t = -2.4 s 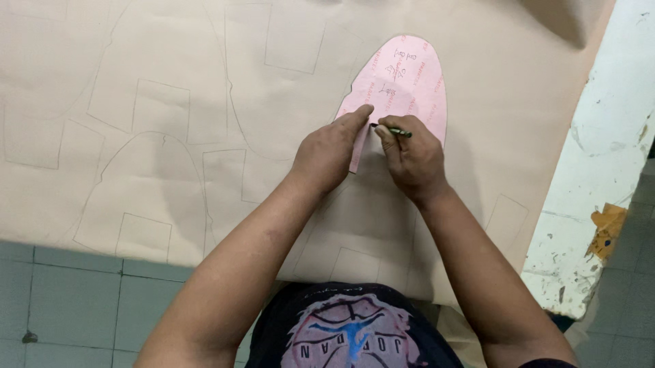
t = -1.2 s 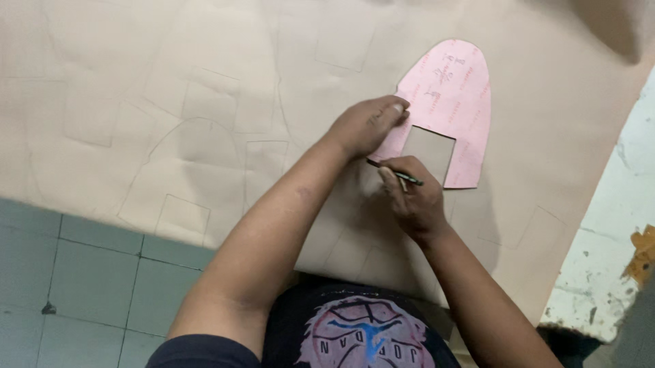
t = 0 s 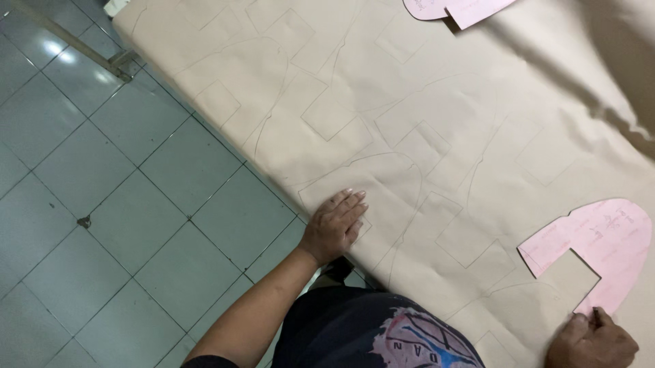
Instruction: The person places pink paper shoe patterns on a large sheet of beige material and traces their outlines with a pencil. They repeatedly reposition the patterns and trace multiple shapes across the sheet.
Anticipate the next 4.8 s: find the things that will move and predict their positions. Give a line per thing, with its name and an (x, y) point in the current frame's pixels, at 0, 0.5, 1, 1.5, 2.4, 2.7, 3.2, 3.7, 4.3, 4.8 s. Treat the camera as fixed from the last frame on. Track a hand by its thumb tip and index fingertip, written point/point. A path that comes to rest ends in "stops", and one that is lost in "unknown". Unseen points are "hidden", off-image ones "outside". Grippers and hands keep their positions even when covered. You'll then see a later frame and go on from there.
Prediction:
pink paper shoe pattern: (602, 240) (601, 242) (597, 239) (593, 243) (583, 236) (484, 196) (419, 169) (410, 166) (363, 130) (368, 132)
dark green pencil: (593, 319) (596, 320) (595, 318) (591, 319) (578, 306) (636, 315) (634, 244) (589, 255) (503, 249) (498, 204)
left hand: (357, 222)/(362, 204) (266, 167)/(256, 149) (275, 148)/(252, 126) (313, 87)/(283, 56) (530, 244)/(513, 214) (438, 219)/(428, 203) (381, 200)/(367, 179) (369, 192)/(353, 184) (332, 174)/(317, 168) (335, 175)/(320, 171)
right hand: (584, 330)/(598, 317) (579, 321)/(599, 320) (578, 320)/(595, 318) (573, 316)/(589, 315) (543, 301)/(585, 302) (637, 305)/(609, 291) (628, 232)/(623, 222) (575, 240)/(565, 232) (492, 239)/(487, 229) (487, 196)/(482, 183)

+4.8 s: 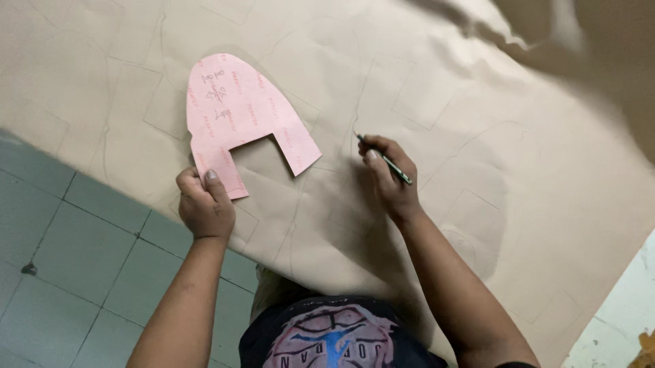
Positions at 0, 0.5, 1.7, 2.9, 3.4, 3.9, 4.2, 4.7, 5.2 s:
pink paper shoe pattern: (237, 112) (188, 101) (167, 103) (96, 80) (36, 45) (113, 52) (227, 69) (333, 144) (335, 179)
dark green pencil: (385, 159) (370, 60) (234, 122) outside (39, 20) (91, 26) (165, 99) (305, 197) (317, 250)
large beige material sheet: (353, 143) (353, 143) (353, 143) (353, 143) (353, 143) (353, 143) (353, 143) (353, 143) (172, 97)
left hand: (212, 172)/(197, 171) (109, 142)/(111, 144) (72, 121)/(67, 124) outside outside outside (8, 116)/(29, 131) outside outside
right hand: (371, 155)/(366, 141) (357, 49)/(360, 39) (222, 112)/(220, 107) outside (20, 12)/(29, 5) (68, 28)/(76, 20) (143, 89)/(155, 104) (284, 190)/(311, 192) (304, 233)/(314, 239)

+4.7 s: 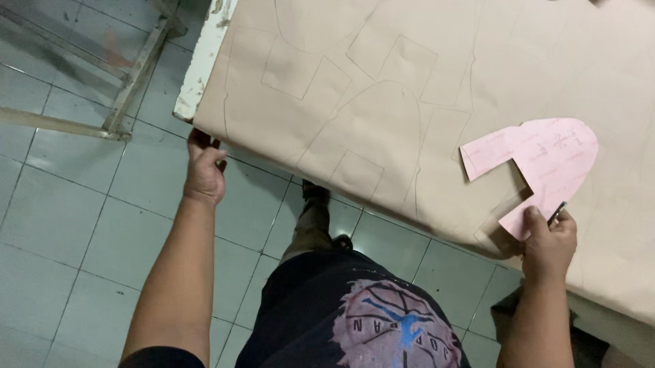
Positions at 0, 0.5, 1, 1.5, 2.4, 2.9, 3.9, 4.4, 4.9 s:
pink paper shoe pattern: (545, 158) (552, 191) (530, 220) (478, 239) (509, 273) outside outside stops
pink paper shoe pattern: outside outside outside outside outside outside outside (561, 3) (542, 50)
dark green pencil: (556, 215) (579, 264) (570, 296) (510, 319) (603, 366) outside outside outside outside
large beige material sheet: (430, 118) (426, 121) (457, 120) (423, 124) (434, 78) (468, 73) (468, 73) (468, 73) (520, 90)
left hand: (222, 153)/(205, 117) (209, 146)/(209, 142) (187, 144)/(182, 135) (155, 162)/(145, 161) (319, 87)/(319, 46) outside outside outside (538, 51)/(535, 42)
right hand: (532, 209)/(550, 208) (561, 249)/(562, 253) (560, 273)/(557, 276) (510, 297)/(507, 293) (582, 350)/(578, 341) (545, 9)/outside outside outside outside

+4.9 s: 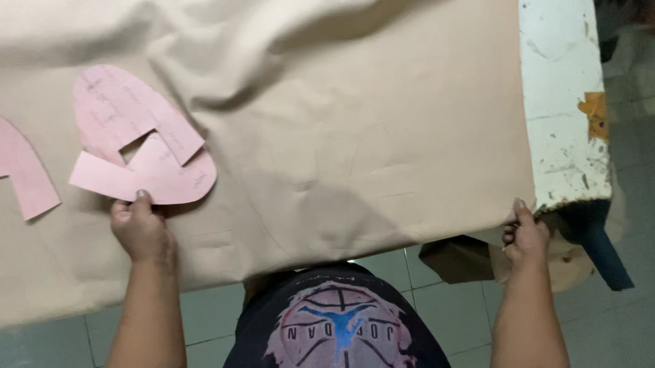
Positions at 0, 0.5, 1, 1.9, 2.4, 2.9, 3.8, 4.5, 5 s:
pink paper shoe pattern: (159, 176) (145, 173) (283, 152) (480, 166) (481, 166) (487, 163) (326, 96) stops
pink paper shoe pattern: (125, 112) (125, 112) (125, 112) (125, 112) (125, 112) (139, 111) (155, 188) (394, 141) (388, 137)
dark green pencil: (496, 247) (543, 231) (519, 200) (524, 175) (517, 173) (524, 172) (525, 176) (508, 190) (495, 229)
large beige material sheet: (271, 138) (291, 134) (265, 127) (278, 145) (278, 145) (278, 145) (278, 145) (283, 148) (270, 156)
left hand: (142, 189)/(137, 183) (127, 196)/(127, 182) (251, 166)/(251, 155) (373, 218)/(347, 194) (314, 203)/(300, 189) (181, 162)/(130, 173) (196, 222)/(181, 218) (371, 192)/(366, 190) (365, 182)/(341, 171)
right hand: (518, 199)/(516, 213) (520, 219)/(526, 226) (496, 198)/(496, 197) (501, 181)/(505, 184) (496, 182)/(502, 186) (502, 177)/(511, 182) (501, 183)/(530, 169) (493, 199)/(509, 192) (482, 237)/(473, 201)

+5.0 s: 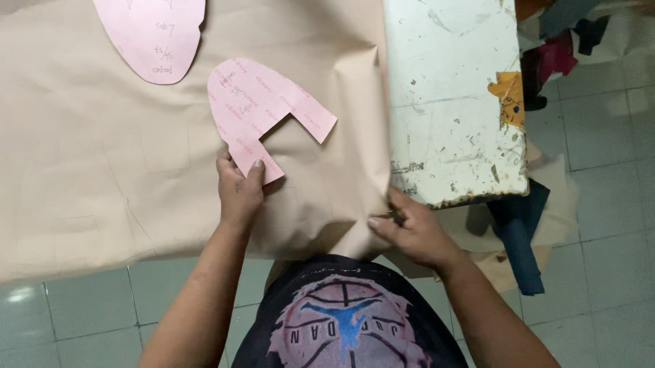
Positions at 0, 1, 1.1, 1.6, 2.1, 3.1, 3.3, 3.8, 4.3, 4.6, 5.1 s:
pink paper shoe pattern: (258, 105) (241, 87) (229, 72) (229, 72) (229, 72) (246, 89) (250, 98) (245, 96) (250, 95) (313, 112) (322, 125)
dark green pencil: (394, 216) (288, 263) (281, 266) (247, 292) (238, 291) (453, 217) (447, 152) (387, 44) (456, 22) (365, 145) (372, 156)
large beige material sheet: (200, 133) (156, 155) (158, 157) (151, 154) (149, 156) (211, 149) (212, 144) (180, 120) (199, 142) stops
left hand: (258, 160)/(238, 147) (244, 148)/(206, 113) (250, 155)/(206, 113) (242, 94)/(251, 93) (237, 99)/(242, 100) (242, 131)/(186, 97) (247, 141)/(201, 109) (257, 169)/(237, 142) (267, 171)/(243, 144) (314, 200)/(303, 165) (294, 190)/(288, 162)
right hand: (374, 224)/(377, 183) (291, 284)/(272, 259) (282, 287)/(266, 252) (262, 315)/(237, 269) (251, 314)/(230, 262) (440, 215)/(447, 211) (428, 155)/(442, 147) (370, 49)/(366, 70) (428, 35)/(431, 30) (351, 163)/(385, 121) (357, 172)/(394, 131)

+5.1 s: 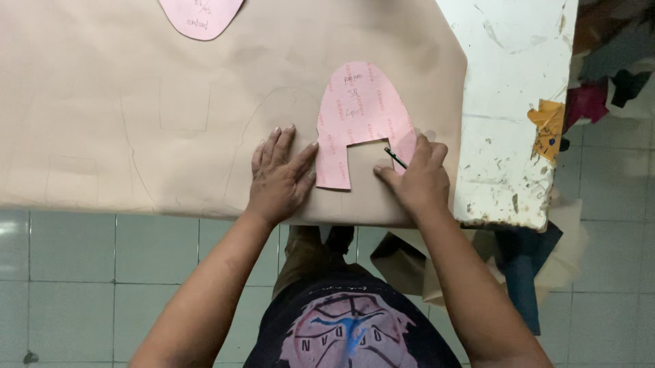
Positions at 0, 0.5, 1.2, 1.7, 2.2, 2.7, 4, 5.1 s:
pink paper shoe pattern: (362, 112) (401, 162) (393, 164) (392, 168) (394, 167) (390, 176) stops
dark green pencil: (397, 158) (506, 152) (462, 149) (450, 157) (455, 150) (450, 156) (440, 155) (447, 156)
left hand: (311, 176)/(312, 147) (315, 167)/(305, 131) (348, 181)/(340, 138) (348, 164)/(339, 128) (337, 154)/(326, 119) (348, 186)/(339, 144) stops
right hand: (380, 171)/(425, 137) (474, 151)/(475, 152) (428, 160)/(440, 152) (422, 164)/(439, 163) (425, 160)/(440, 157) (420, 169)/(439, 161) (417, 173)/(442, 165) (416, 172)/(445, 139)

